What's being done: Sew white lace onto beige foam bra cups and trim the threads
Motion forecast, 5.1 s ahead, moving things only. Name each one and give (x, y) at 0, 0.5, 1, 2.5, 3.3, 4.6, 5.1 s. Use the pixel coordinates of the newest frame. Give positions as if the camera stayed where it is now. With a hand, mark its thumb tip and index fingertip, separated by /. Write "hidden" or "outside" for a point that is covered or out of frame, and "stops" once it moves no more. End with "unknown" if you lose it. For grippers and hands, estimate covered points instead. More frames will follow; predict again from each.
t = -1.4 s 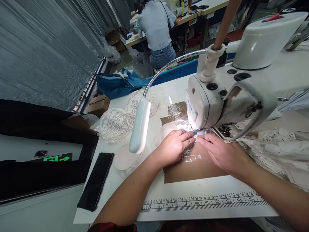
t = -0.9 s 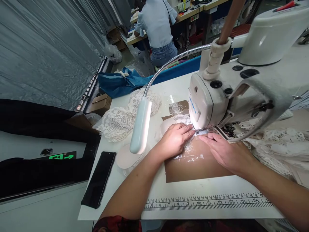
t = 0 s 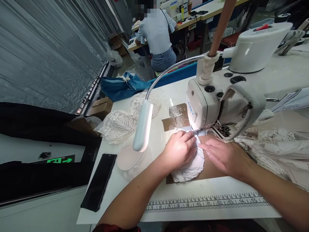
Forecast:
beige foam bra cup with white lace: (187, 160) (187, 158) (187, 159) (180, 137) (178, 135) (176, 140) (176, 138)
left hand: (197, 147)/(197, 139) (197, 149)/(197, 139) (197, 152)/(197, 141) (192, 143)/(193, 134) (193, 151)/(198, 143) (186, 157)/(193, 153) (193, 145)/(188, 149)
right hand: (210, 150)/(199, 148) (209, 157)/(201, 157) (210, 147)/(200, 145) (208, 145)/(197, 138) (207, 146)/(196, 141) (199, 144)/(197, 146) (198, 144)/(196, 146)

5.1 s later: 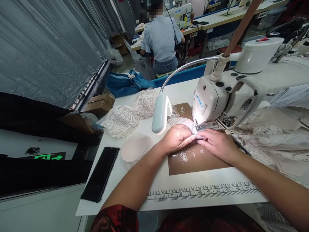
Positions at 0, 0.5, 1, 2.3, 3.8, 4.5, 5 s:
beige foam bra cup with white lace: (182, 131) (183, 132) (182, 132) (179, 128) (166, 120) stops
beige foam bra cup with white lace: (135, 149) (135, 149) (135, 149) (135, 149) (182, 209) (198, 156) (197, 156)
left hand: (196, 138)/(191, 143) (196, 144)/(195, 142) (198, 141)/(197, 139) (195, 138)/(196, 135) (170, 185)/(169, 165) (193, 136)/(194, 136) (199, 146)/(198, 135)
right hand: (200, 139)/(198, 140) (203, 152)/(197, 150) (209, 144)/(198, 140) (209, 139)/(199, 134) (208, 141)/(201, 138) (207, 144)/(201, 139) (205, 143)/(200, 137)

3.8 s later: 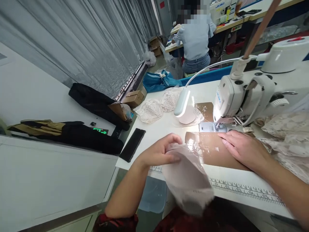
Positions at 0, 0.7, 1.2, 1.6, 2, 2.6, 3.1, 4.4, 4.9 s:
beige foam bra cup with white lace: (186, 175) (212, 151) (211, 151) (206, 146) (203, 144) (203, 144) (202, 142) (201, 136) (201, 131)
left hand: (180, 157)/(182, 146) (210, 132)/(211, 133) (215, 142)/(216, 132) (210, 137)/(215, 129) (216, 149)/(216, 139) (214, 146)/(215, 138) (212, 142)/(214, 133) (211, 136)/(218, 131) (211, 132)/(214, 127)

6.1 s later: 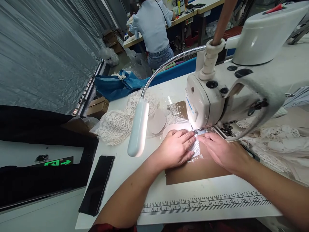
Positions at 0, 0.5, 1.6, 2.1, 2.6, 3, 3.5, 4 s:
beige foam bra cup with white lace: (181, 140) (181, 139) (181, 138) (176, 131) (174, 129) (184, 149) (183, 147) (181, 143)
left hand: (195, 152)/(196, 139) (195, 155)/(195, 148) (196, 151)/(197, 138) (192, 143)/(195, 136) (195, 146)/(191, 131) (196, 150)/(193, 140) (200, 156)/(198, 139) (191, 145)/(183, 154)
right hand: (210, 142)/(197, 136) (211, 152)/(201, 153) (211, 152)/(201, 152) (211, 143)/(198, 136) (211, 145)/(199, 139) (213, 146)/(201, 142) (210, 148)/(200, 145) (206, 151)/(202, 142)

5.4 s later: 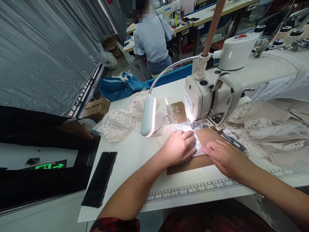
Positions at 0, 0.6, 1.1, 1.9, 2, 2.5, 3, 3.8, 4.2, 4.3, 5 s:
beige foam bra cup with white lace: (181, 139) (178, 134) (173, 128) (168, 131) (173, 138) (190, 167) (189, 171) (191, 175) (197, 176) stops
black thread snips: (233, 141) (233, 141) hidden hidden hidden (220, 140) (217, 153) (210, 154) (209, 152) (209, 153) (210, 156)
left hand: (197, 150)/(196, 140) (190, 142)/(193, 135) (184, 135)/(188, 129) (180, 134)/(181, 133) (186, 149)/(188, 150) (199, 160)/(199, 138) (199, 156)/(197, 153) (203, 162)/(199, 164) (188, 166)/(193, 155) (187, 164)/(192, 153) (190, 165)/(186, 149)
right hand: (212, 152)/(203, 153) (209, 145)/(198, 144) (204, 140)/(193, 134) (231, 139)/(219, 129) (233, 140)/(219, 130) (226, 141)/(221, 139) (212, 155)/(201, 147) (202, 155)/(196, 152) (201, 155)/(203, 158) (201, 157)/(203, 157) (201, 161)/(204, 161)

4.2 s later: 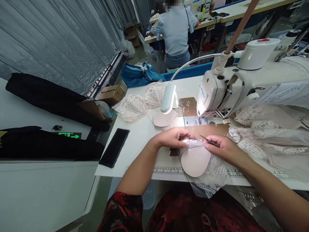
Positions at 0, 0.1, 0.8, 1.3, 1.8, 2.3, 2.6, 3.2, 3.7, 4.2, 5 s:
beige foam bra cup with white lace: (165, 119) (165, 119) (165, 119) (165, 119) (165, 119) (165, 119) (165, 119) (165, 119) (165, 119) (172, 126) (180, 148)
beige foam bra cup with white lace: (196, 159) (195, 159) (198, 160) (194, 157) (191, 153) (191, 152) (192, 152) (191, 154) (194, 156) (195, 156) (214, 166)
black thread snips: (211, 142) (211, 142) (211, 143) (210, 137) (207, 141) (205, 140) (206, 140) (203, 141) (203, 135) (200, 134) (195, 133)
left hand: (190, 149)/(196, 142) (189, 147)/(195, 140) (192, 146)/(190, 136) (203, 146)/(197, 144) (199, 142)/(199, 142) (197, 142)/(197, 142) (196, 141)/(197, 141) (198, 145)/(194, 148) (200, 147)/(201, 145) (175, 124)/(175, 114) (191, 140)/(189, 138)
right hand: (203, 144)/(204, 148) (203, 145)/(204, 147) (202, 147)/(204, 149) (202, 141)/(200, 140) (203, 143)/(196, 138) (200, 140)/(195, 138) (201, 142)/(195, 138) (197, 144)/(194, 142) (201, 134)/(199, 136) (195, 158)/(197, 163) (190, 134)/(192, 143)

